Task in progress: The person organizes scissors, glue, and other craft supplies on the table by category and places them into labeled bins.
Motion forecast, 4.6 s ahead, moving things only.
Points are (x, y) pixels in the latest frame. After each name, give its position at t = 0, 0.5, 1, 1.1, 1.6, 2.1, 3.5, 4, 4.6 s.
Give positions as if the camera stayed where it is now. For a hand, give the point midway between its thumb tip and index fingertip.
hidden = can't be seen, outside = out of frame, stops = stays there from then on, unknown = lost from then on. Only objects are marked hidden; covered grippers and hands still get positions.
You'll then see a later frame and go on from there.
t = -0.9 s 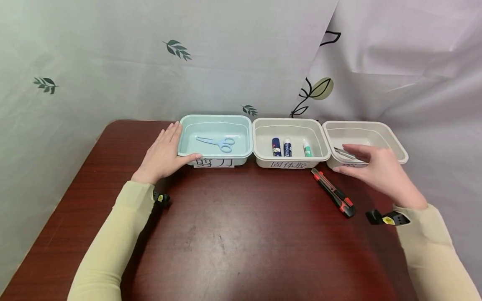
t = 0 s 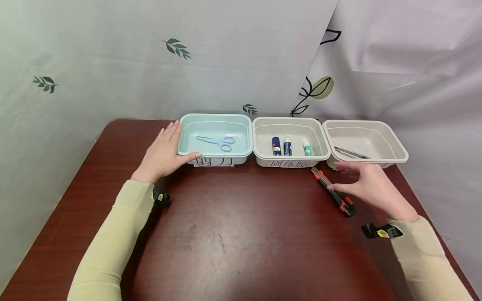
red and black utility knife: (333, 191) (333, 191) (333, 191) (333, 191) (333, 191) (332, 191) (336, 189) (340, 188) (348, 182)
right hand: (332, 178) (325, 183) (326, 187) (327, 188) (328, 188) (328, 188) (332, 186) (335, 184) (341, 177)

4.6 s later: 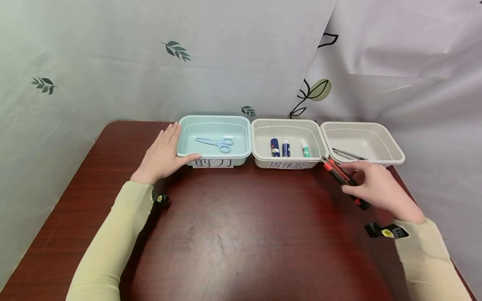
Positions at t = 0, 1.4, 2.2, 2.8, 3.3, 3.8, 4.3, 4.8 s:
red and black utility knife: (346, 182) (355, 151) (366, 133) (363, 135) (359, 143) (358, 143) (351, 149) (352, 149)
right hand: (339, 178) (353, 147) (364, 129) (360, 130) (357, 138) stops

